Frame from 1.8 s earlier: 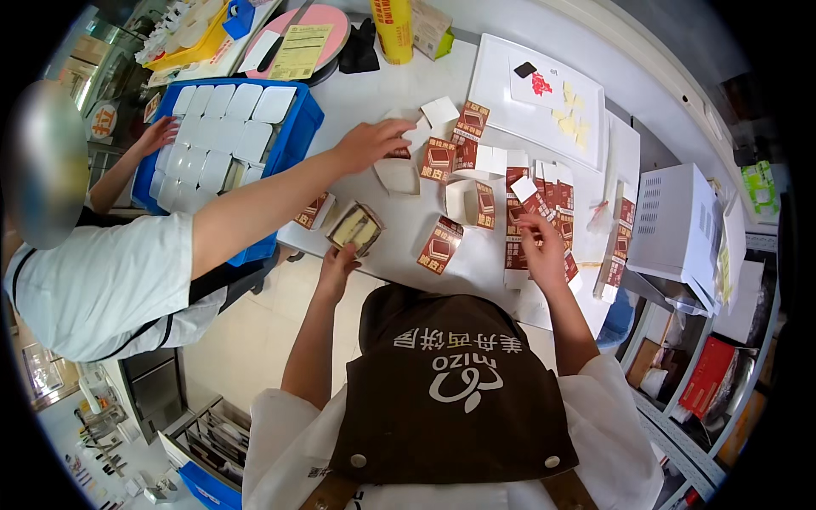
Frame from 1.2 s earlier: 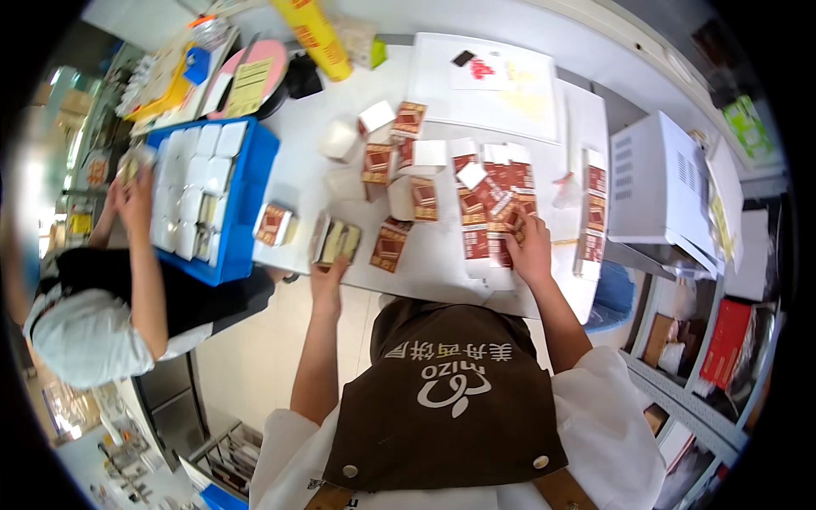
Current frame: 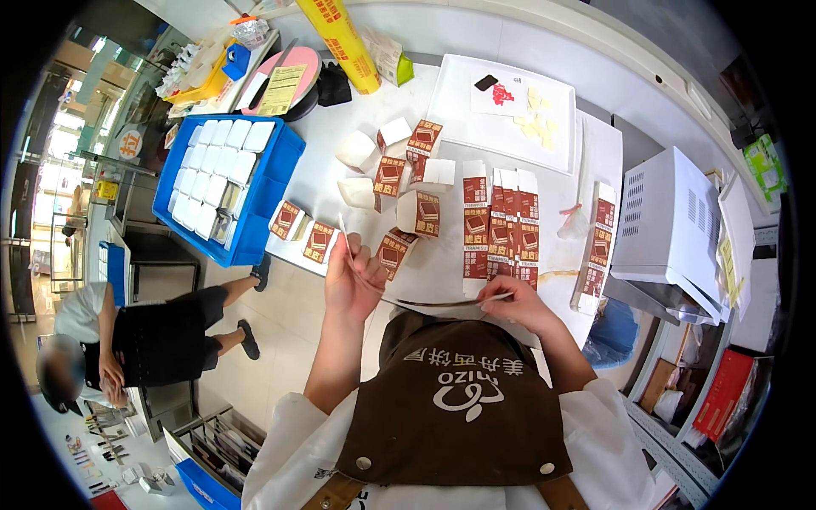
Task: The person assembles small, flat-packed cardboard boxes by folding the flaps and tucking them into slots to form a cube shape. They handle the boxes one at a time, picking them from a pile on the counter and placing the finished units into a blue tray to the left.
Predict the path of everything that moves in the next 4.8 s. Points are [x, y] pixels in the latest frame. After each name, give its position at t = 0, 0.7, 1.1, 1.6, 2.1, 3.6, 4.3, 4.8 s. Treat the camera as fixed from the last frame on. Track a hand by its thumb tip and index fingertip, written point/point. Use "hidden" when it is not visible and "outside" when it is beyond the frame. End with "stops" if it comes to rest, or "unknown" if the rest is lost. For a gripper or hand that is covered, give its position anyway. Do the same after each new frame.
red-brown printed cardboard sleeve: [411, 302] [409, 294] [421, 305] [440, 308] [450, 296] [418, 261] [379, 238] [322, 210]
left hand: [336, 232]/[354, 249] [385, 269]/[394, 268] [412, 293]/[414, 295] [432, 305]/[415, 303] [453, 326]/[452, 265] [369, 249]/[393, 219] [343, 240]/[367, 231] [325, 221]/[320, 223]
right hand: [487, 306]/[485, 299] [436, 309]/[419, 260] [435, 312]/[421, 269] [449, 292]/[441, 256] [460, 255]/[459, 229] [462, 275]/[455, 267] [499, 237]/[510, 222] [521, 266]/[529, 247]

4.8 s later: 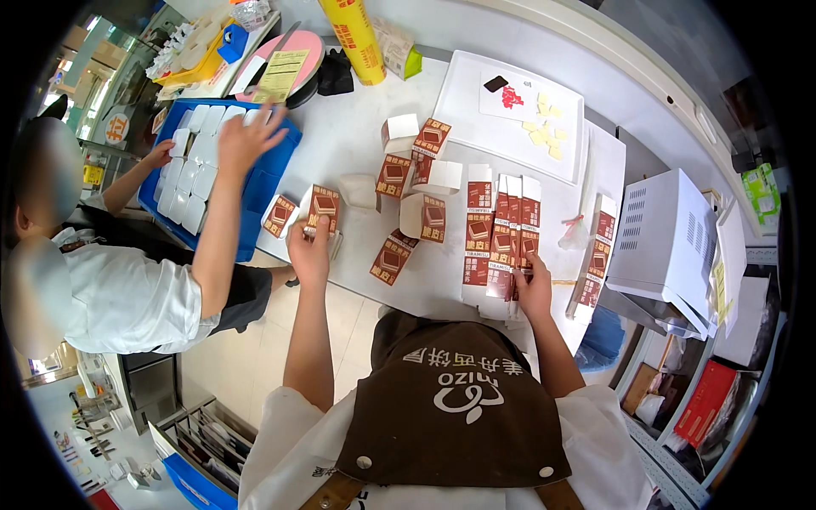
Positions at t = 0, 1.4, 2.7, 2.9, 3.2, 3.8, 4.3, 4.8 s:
red-brown printed cardboard sleeve: [320, 208] [347, 190] stops
red-brown printed cardboard sleeve: [529, 236] [420, 322] [538, 286] [502, 303] [475, 294] [463, 313] [462, 317] [474, 322]
left hand: [323, 220]/[317, 221] [356, 242]/[433, 262] [478, 284]/[492, 258] [442, 263]/[462, 278] [451, 273]/[461, 277] [444, 289]/[454, 284] [447, 312]/[449, 292] [458, 324]/[459, 307]
right hand: [520, 272]/[529, 254] [482, 317]/[475, 320] [629, 233]/[626, 247] [558, 256]/[553, 267] [500, 301]/[501, 277] [486, 328]/[477, 296] [482, 317]/[475, 289] [481, 301]/[480, 279]

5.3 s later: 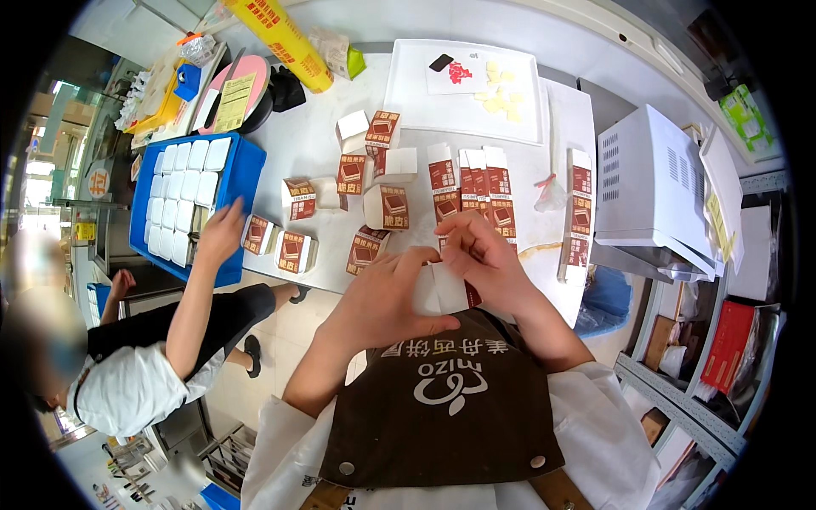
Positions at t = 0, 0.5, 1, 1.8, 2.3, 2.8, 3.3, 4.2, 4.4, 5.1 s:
red-brown printed cardboard sleeve: [442, 287] [420, 271] [413, 266] [390, 235] [286, 196] [283, 176] [293, 179] [277, 171] stops
red-brown printed cardboard sleeve: hidden hidden hidden hidden [499, 203] [499, 203] [502, 208] [392, 256] [388, 278] [415, 290]
left hand: [451, 322]/[436, 258] [363, 277]/[401, 235] [368, 247]/[392, 220] [355, 250]/[394, 239] [275, 207]/[274, 212] [264, 184]/[282, 187] [282, 196]/[292, 206] [285, 205]/[352, 179] [275, 213]/[341, 196] [394, 272]/[395, 271]
right hand: [450, 250]/[441, 235] [447, 262]/[433, 256] [456, 231]/[436, 228] [434, 262]/[423, 248] [486, 244]/[499, 216] [490, 255]/[508, 224] [500, 248]/[509, 231] [459, 295]/[443, 282] [506, 300]/[488, 309] [447, 306]/[462, 297]

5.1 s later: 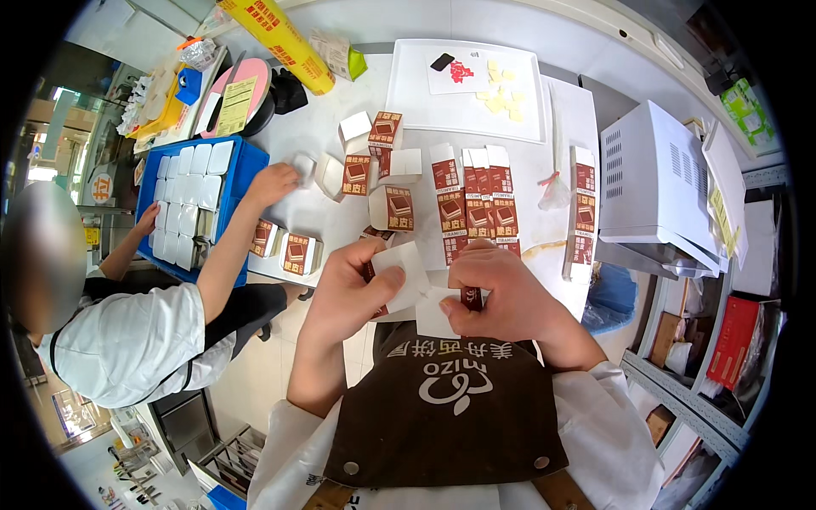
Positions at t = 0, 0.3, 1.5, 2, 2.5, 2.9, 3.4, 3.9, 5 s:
red-brown printed cardboard sleeve: [421, 291] [424, 293] [447, 288] [423, 258] [406, 240] [422, 258] [394, 242] [335, 213] [344, 211]
left hand: [400, 273]/[401, 271] [406, 272]/[408, 267] [455, 326]/[448, 249] [383, 255]/[397, 207] [355, 247]/[359, 207] [417, 264]/[414, 237] [346, 232]/[372, 228] [328, 225]/[334, 226] [407, 261]/[383, 227]
right hand: [453, 306]/[467, 296] [453, 311]/[470, 301] [453, 255]/[464, 272] [448, 247]/[422, 247] [444, 256]/[431, 250] [436, 253]/[432, 245] [446, 236]/[434, 232] [494, 261]/[513, 228] [513, 255]/[512, 240]

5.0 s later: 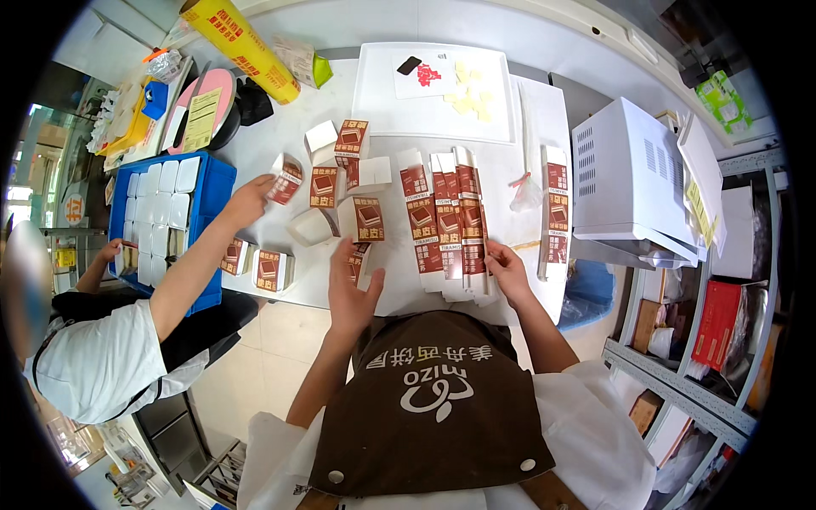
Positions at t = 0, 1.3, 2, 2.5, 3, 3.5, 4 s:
red-brown printed cardboard sleeve: [472, 217] [418, 336] [402, 314] [423, 314] [425, 300] [413, 293] [395, 270]
left hand: [379, 273]/[353, 240] [339, 282]/[351, 296] [390, 297]/[383, 303] [406, 311]/[404, 290] [429, 337]/[424, 272] [404, 320]/[390, 253] [346, 270]/[369, 237]
right hand: [487, 258]/[485, 243] [477, 295]/[470, 303] [432, 317]/[450, 312] [431, 290]/[444, 296] [432, 275]/[443, 286] [447, 272]/[429, 278] [444, 263]/[425, 265]

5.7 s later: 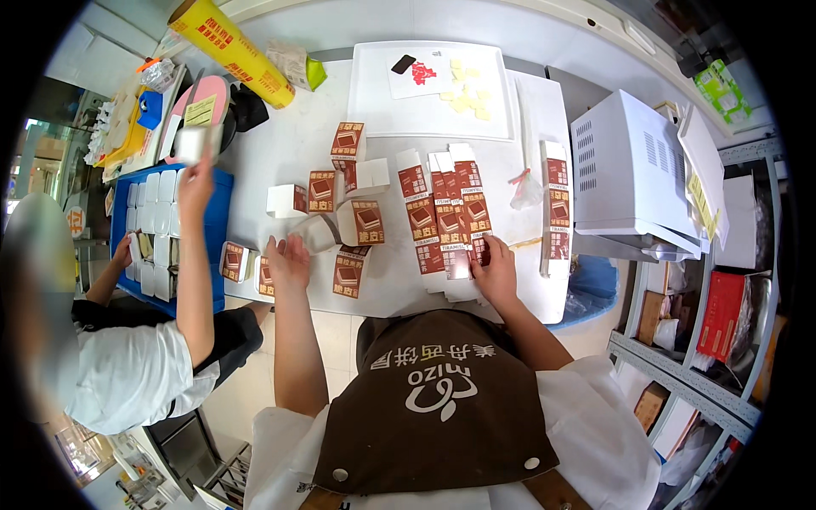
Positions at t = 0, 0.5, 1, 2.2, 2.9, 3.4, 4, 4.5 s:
red-brown printed cardboard sleeve: [474, 210] [475, 213] [454, 219] [389, 266] [380, 322] [411, 324] [412, 328] [419, 308]
left hand: [270, 238]/[283, 238] [337, 243]/[348, 238] [399, 261]/[408, 264] [287, 234]/[337, 198] [307, 260]/[362, 262] [378, 299]/[389, 290] [388, 318]/[392, 321] [404, 305]/[398, 271]
right hand: [477, 262]/[490, 235] [476, 258]/[492, 234] [472, 266]/[478, 243] [454, 292]/[447, 293] [453, 296]/[453, 293] [441, 324]/[443, 309] [437, 318]/[439, 305] [439, 290]/[442, 275]

